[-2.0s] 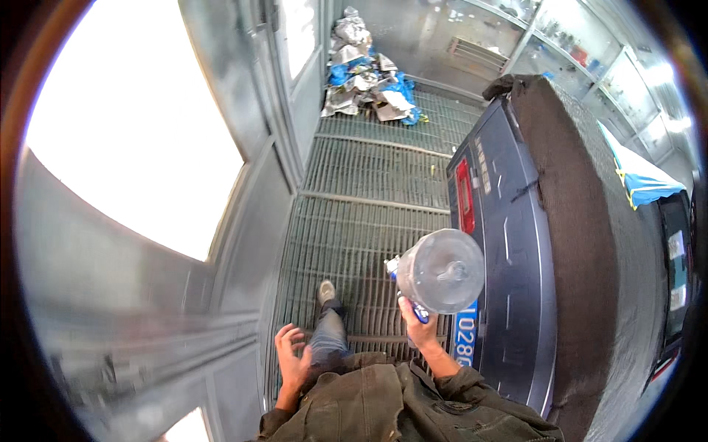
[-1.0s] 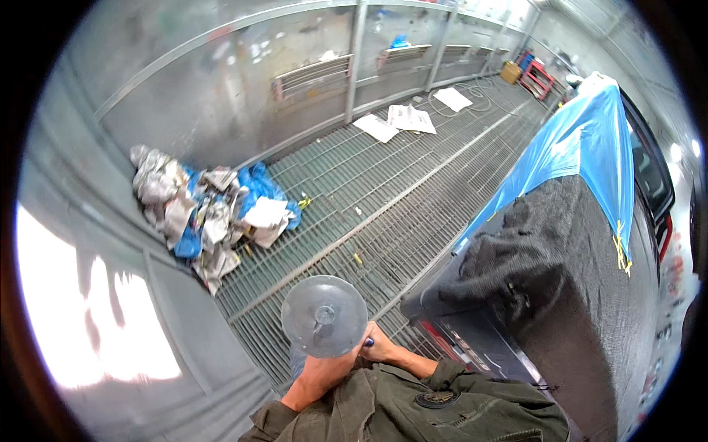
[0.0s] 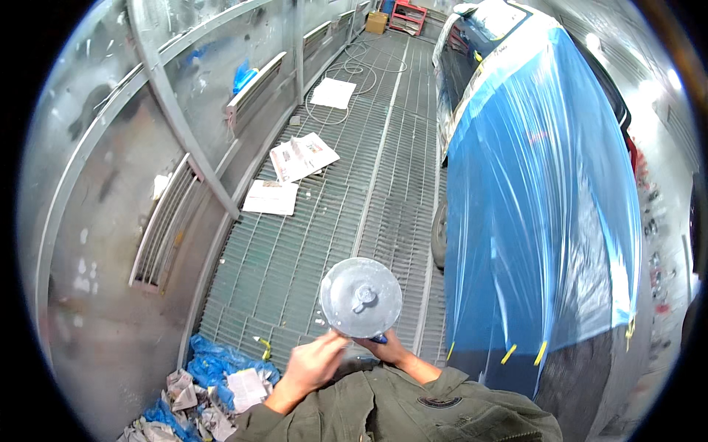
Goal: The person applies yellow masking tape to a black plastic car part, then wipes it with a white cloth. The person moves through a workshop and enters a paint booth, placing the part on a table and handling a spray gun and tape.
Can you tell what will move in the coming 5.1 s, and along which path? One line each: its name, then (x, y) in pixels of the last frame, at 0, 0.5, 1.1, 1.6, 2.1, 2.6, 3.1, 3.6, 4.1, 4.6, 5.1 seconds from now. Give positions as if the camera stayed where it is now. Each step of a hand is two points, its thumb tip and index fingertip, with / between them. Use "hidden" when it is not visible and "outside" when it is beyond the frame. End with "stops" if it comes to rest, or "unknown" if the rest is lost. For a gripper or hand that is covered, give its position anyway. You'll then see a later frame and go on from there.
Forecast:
blue spray gun with clear cup: (362, 302) (406, 134) (416, 85) (400, 42) (398, 35) (390, 21) (392, 16) (393, 20) (386, 27) (377, 33) (375, 33)
left hand: (340, 351)/(343, 338) (305, 178)/(302, 167) (344, 94)/(344, 85) (311, 127)/(303, 126) (338, 43)/(337, 40) (338, 47)/(337, 47) (352, 36)/(353, 37) (358, 29)/(357, 30) (357, 34)/(356, 35) (344, 47)/(346, 49) (346, 47)/(346, 49)
right hand: (356, 337)/(353, 330) (391, 186)/(392, 185) (406, 112)/(408, 112) (396, 57)/(398, 54) (393, 43)/(394, 44) (395, 27)/(399, 25) (396, 22)/(400, 19) (398, 23)/(401, 24) (394, 24)/(398, 26) (385, 25)/(391, 28) (386, 26)/(391, 28)

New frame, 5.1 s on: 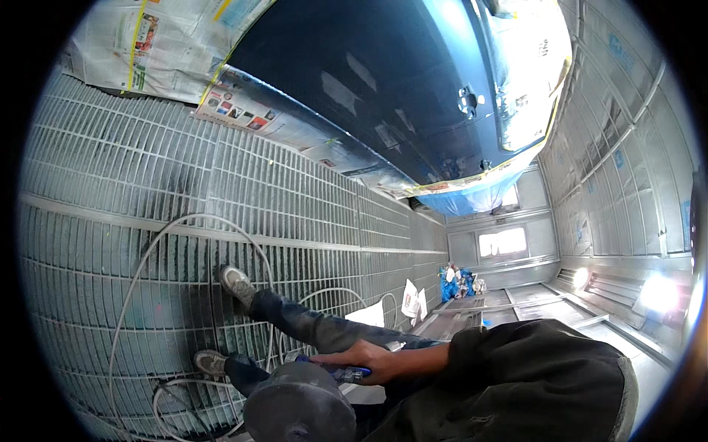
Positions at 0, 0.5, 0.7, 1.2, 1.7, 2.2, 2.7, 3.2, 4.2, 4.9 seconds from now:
blue spray gun with clear cup: (304, 398) (306, 419) (326, 405) (442, 294) (345, 350) (276, 407) (271, 407) (272, 397) stops
left hand: outside outside outside (239, 379)/(228, 370) (190, 325)/(182, 317) (245, 320)/(236, 316) (258, 310)/(248, 304) (267, 316)/(265, 312) (331, 296)/(322, 293) (258, 404)/(257, 398)
right hand: (345, 383)/(312, 356) (352, 394)/(320, 365) (357, 384)/(336, 343) (389, 318)/(400, 288) (317, 352)/(317, 349) (255, 401)/(256, 404) (248, 403)/(249, 412) (303, 393)/(298, 391) outside (60, 270)/(65, 274)

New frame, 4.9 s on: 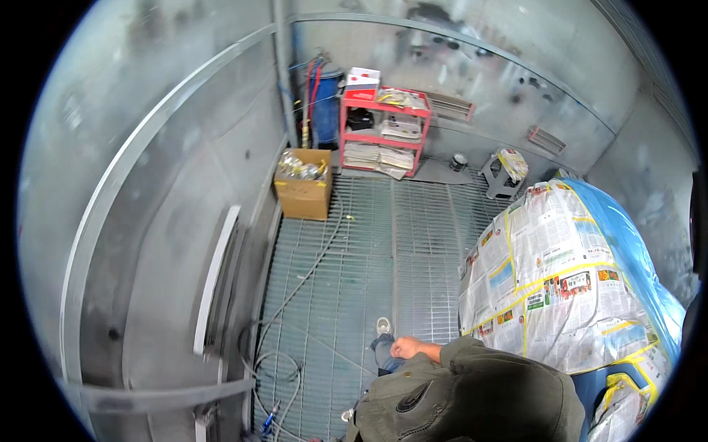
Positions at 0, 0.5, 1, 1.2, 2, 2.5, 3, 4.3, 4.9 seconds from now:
roll of yellow masking tape: hidden (395, 101) (395, 101) (395, 101) (401, 94) (360, 215) (404, 350) outside (440, 433)
left hand: (316, 417)/(312, 418) (327, 350)/(329, 351) (302, 255)/(303, 258) (307, 220)/(306, 221) (392, 218)/(392, 220) (384, 220)/(373, 240) (400, 333)/(408, 369) outside (439, 430)/(445, 431)
right hand: (395, 354)/(393, 354) (438, 239)/(437, 242) (417, 144)/(417, 149) (405, 119)/(405, 123) (403, 93)/(400, 94) (353, 198)/(355, 206) (397, 349)/(405, 353) outside (438, 434)/(442, 432)

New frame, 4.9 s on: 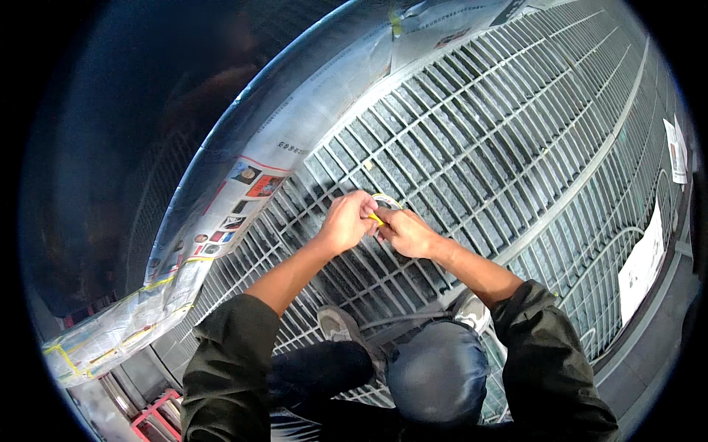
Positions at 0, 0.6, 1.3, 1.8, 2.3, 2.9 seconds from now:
roll of yellow masking tape: (383, 209) (373, 198) (365, 200) (398, 215) (417, 212) (418, 175)
strip of yellow masking tape: hidden hidden hidden (358, 204) (370, 197) (308, 206)
left hand: (374, 228)/(371, 204) (358, 202)/(361, 191) (360, 206)/(355, 192) (347, 199)/(338, 195) (368, 198)/(346, 179) (305, 206)/(285, 193)
right hand: (384, 229)/(373, 222) (374, 215)/(358, 206) (367, 219)/(351, 210) (381, 214)/(381, 216) (397, 210)/(399, 221) (406, 192)/(392, 164)

